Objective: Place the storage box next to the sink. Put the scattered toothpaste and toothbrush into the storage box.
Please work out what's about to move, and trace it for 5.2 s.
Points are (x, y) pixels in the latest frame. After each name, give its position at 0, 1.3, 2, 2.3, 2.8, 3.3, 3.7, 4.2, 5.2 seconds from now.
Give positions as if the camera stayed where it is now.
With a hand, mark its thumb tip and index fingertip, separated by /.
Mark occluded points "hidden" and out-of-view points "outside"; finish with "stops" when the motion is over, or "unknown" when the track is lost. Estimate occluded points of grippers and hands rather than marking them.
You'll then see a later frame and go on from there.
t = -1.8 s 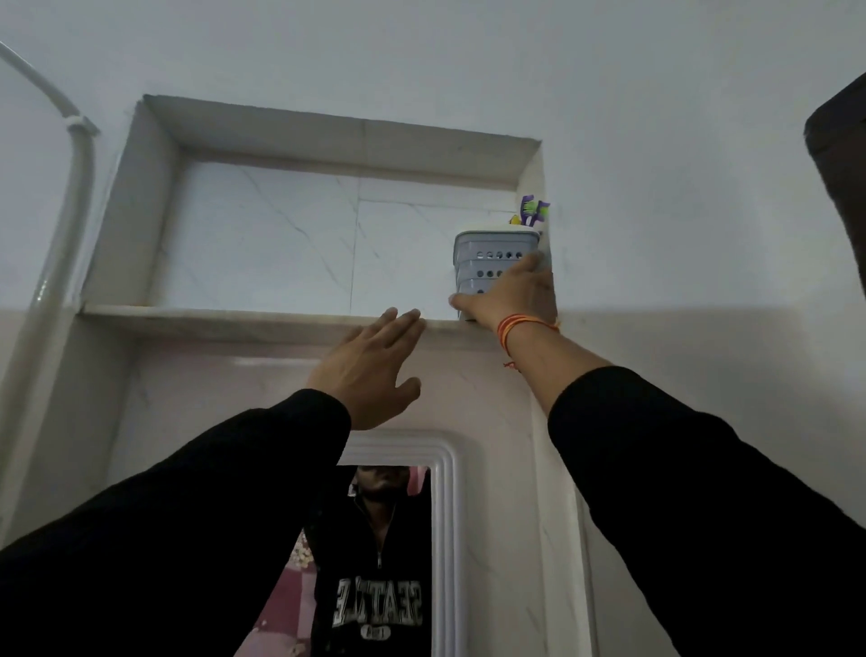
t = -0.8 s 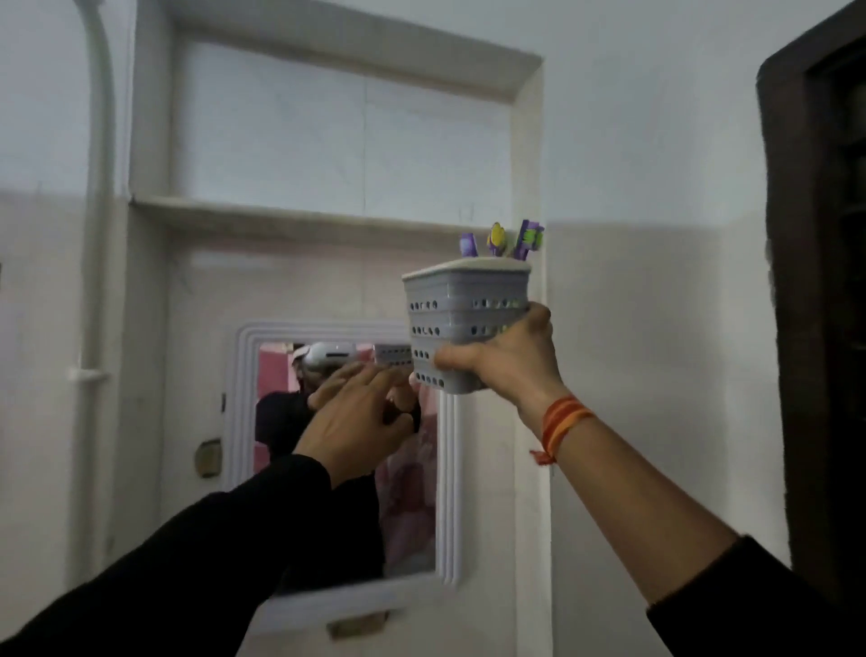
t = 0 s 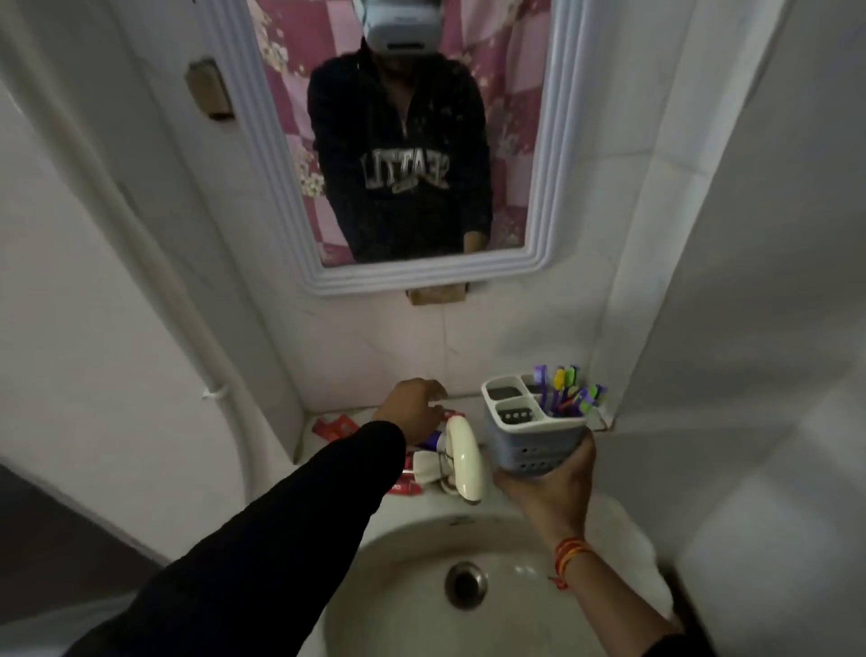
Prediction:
gray perforated storage box with toothbrushes: (534, 425) (519, 444) (524, 459) (526, 454) (525, 454) (525, 455) (526, 466) (523, 455) (524, 456)
small red toothpaste tube: hidden (526, 386) (542, 419) stops
toothpaste tube with purple cap: (432, 439) (432, 439) (432, 439) (432, 439) (435, 427) (508, 380) (551, 418) (526, 420) (526, 420)
wide red toothpaste tube: (334, 429) (334, 429) (334, 429) (334, 429) (334, 429) (334, 429) (334, 429) (370, 415) (453, 382)
left hand: (439, 412)/(441, 400) (520, 375)/(523, 368) (529, 407)/(539, 405) (441, 400)/(451, 396) (435, 442)/(430, 424) (509, 380)/(509, 362) (546, 405)/(546, 388) (453, 392)/(454, 394) (464, 379)/(451, 361)
right hand: (491, 473)/(567, 419) (503, 494)/(530, 448) (508, 504)/(530, 478) (513, 511)/(529, 473) (514, 511)/(529, 468) (512, 508)/(528, 471) (513, 512)/(527, 468) (508, 512)/(528, 466) (510, 509)/(525, 480)

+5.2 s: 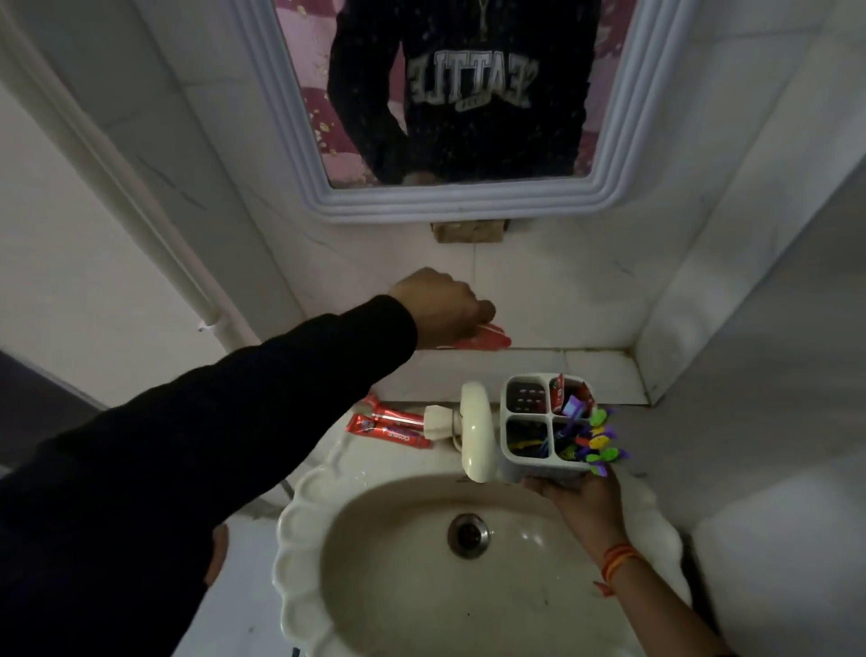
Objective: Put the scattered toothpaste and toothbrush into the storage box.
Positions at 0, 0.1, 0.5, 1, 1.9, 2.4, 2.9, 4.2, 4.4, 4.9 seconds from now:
wide red toothpaste tube: (476, 339) (480, 355) (520, 394) stops
red toothpaste tube: (375, 402) (375, 402) (375, 402) (375, 402) (435, 344) (519, 344) (523, 386) stops
slim red toothpaste tube: (399, 417) (399, 417) (399, 417) (399, 417) (399, 417) (399, 417) (399, 417) (403, 415) (403, 403) (490, 322)
left hand: (488, 339)/(476, 315) (506, 359)/(490, 322) (527, 376)/(544, 360) (422, 360)/(419, 359) (437, 350)/(440, 350) (543, 359)/(517, 362) (452, 358)/(452, 360) (380, 418)/(396, 405) (384, 398)/(394, 391) (485, 294)/(488, 271)

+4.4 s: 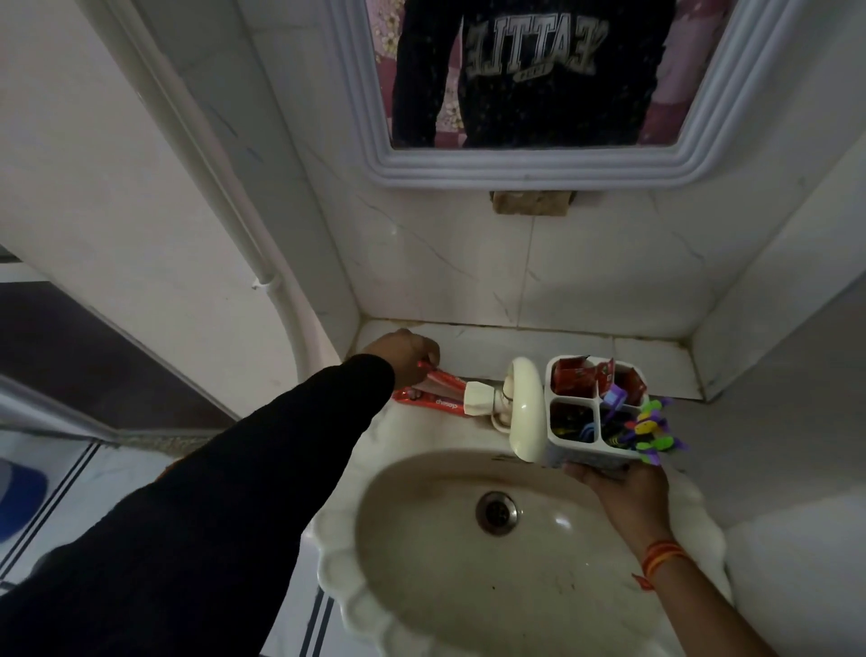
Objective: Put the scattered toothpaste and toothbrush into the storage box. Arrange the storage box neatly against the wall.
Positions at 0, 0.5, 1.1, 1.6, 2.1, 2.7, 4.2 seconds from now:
gray perforated storage box with toothbrushes: (595, 410) (590, 413) (588, 413) (592, 413) (589, 411) (588, 413) (688, 343)
slim red toothpaste tube: (442, 377) (548, 299) (565, 425) stops
red Colgate toothpaste tube: (429, 401) (429, 401) (429, 401) (446, 405) (465, 346) (578, 410) (681, 334)
left hand: (425, 371)/(434, 364) (552, 268)/(555, 244) (570, 365)/(567, 358) (429, 407)/(431, 389) (443, 331)/(455, 324) (585, 383)/(590, 375) (674, 285)/(695, 323)
right hand: (561, 470)/(594, 438) (561, 467)/(588, 444) (563, 469)/(597, 426) (562, 470)/(595, 431) (564, 465)/(589, 450) (563, 475)/(595, 434) (675, 397)/(704, 388)

